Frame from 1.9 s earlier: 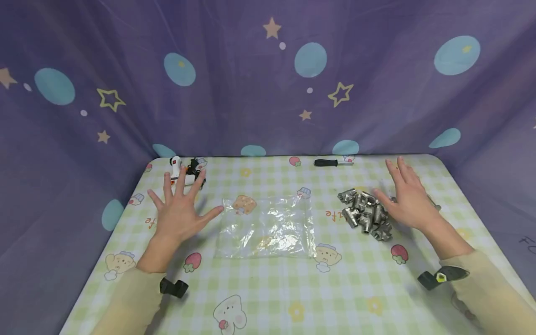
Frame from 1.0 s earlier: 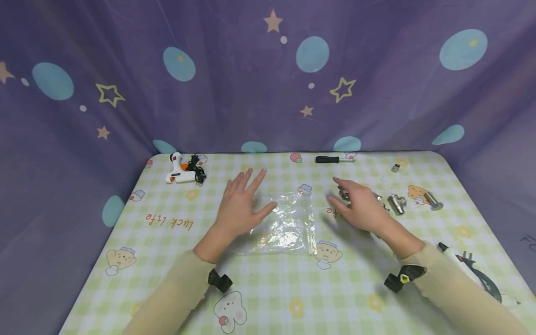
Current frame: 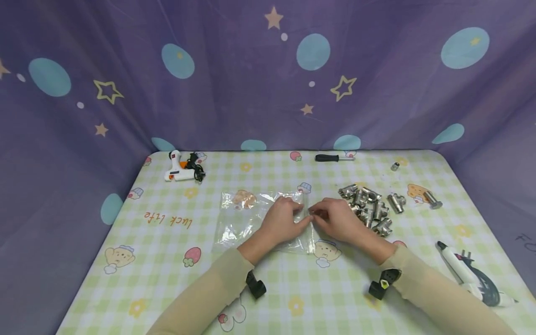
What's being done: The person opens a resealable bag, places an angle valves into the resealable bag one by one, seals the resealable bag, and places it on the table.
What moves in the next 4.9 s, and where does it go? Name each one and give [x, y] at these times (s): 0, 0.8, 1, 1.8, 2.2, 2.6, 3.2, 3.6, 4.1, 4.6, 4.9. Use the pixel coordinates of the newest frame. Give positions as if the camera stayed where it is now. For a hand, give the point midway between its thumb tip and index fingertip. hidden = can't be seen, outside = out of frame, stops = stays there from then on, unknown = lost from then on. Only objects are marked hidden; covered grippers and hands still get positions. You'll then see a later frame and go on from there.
clear resealable plastic bag: [265, 222] [262, 223] [262, 223] [261, 217] [261, 216] [261, 214] [264, 210] [268, 210] [270, 211] [272, 211] [275, 212]
left hand: [301, 212] [298, 213] [299, 213] [296, 211] [296, 210] [294, 210] [283, 213] [283, 216] [275, 217] [285, 213] [292, 206]

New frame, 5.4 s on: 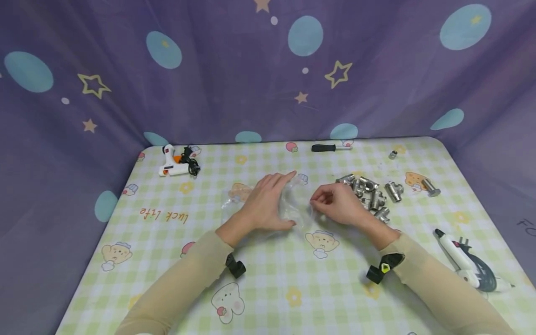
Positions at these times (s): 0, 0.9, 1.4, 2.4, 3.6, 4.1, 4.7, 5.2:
silver angle valve: [345, 180] [344, 182] [340, 175] [305, 197] [290, 209] hidden hidden hidden
right hand: [305, 203] [334, 180] [332, 174] [297, 199] [295, 202] [337, 175] [357, 176] [361, 181]

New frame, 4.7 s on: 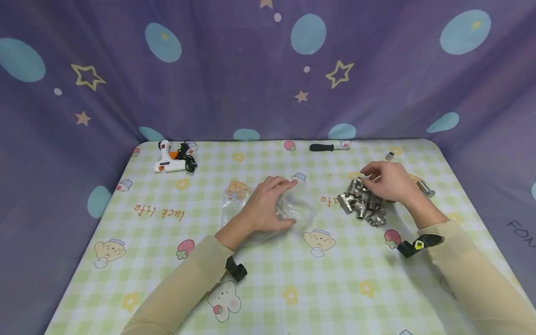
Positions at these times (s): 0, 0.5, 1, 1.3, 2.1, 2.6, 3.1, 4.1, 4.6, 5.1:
silver angle valve: hidden [372, 182] [368, 180] [366, 176] [340, 177] [320, 191] [305, 199] [291, 207] [292, 214] [291, 215]
right hand: [355, 176] [358, 181] [356, 182] [358, 178] [332, 174] [313, 189] [298, 201] [290, 210] [312, 196] [336, 183]

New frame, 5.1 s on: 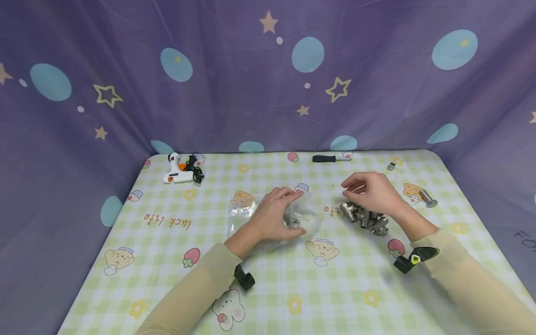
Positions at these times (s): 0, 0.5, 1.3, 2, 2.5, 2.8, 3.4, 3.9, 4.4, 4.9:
silver angle valve: [347, 212] [347, 211] [339, 208] [319, 206] [308, 211] [302, 211] [298, 212] stops
right hand: [338, 191] [339, 206] [333, 206] [312, 208] [304, 218] [299, 218] [306, 215] [335, 191] [344, 189] [344, 197]

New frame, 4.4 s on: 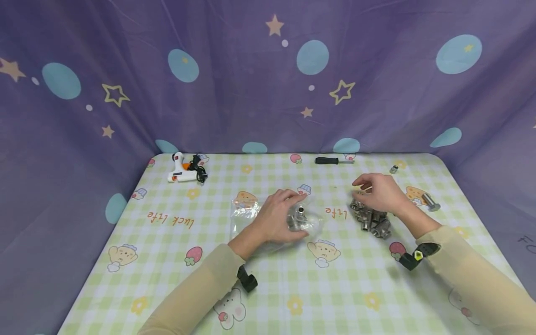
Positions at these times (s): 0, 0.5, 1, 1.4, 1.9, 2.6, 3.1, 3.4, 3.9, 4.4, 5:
silver angle valve: [358, 200] [359, 199] [356, 198] [343, 196] [325, 206] [304, 218] [300, 220] stops
right hand: [346, 191] [346, 199] [346, 198] [335, 195] [317, 209] [304, 220] [307, 218] [320, 205] [343, 200] [352, 214] [352, 223]

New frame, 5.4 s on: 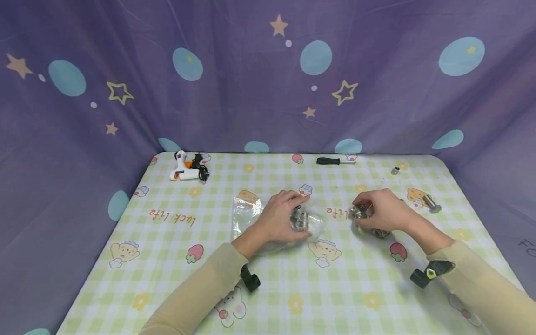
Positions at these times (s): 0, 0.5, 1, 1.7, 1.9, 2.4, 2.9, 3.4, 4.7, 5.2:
silver angle valve: [357, 213] [336, 204] [312, 213] [300, 219] stops
silver angle valve: [379, 213] [379, 213] [379, 213] [379, 213] [379, 213] [379, 213] [379, 213] [379, 213] [376, 209] [361, 202]
right hand: [348, 214] [327, 205] [310, 214] [303, 220] [305, 218] [331, 201] [358, 194] [366, 202] [363, 211] [350, 202]

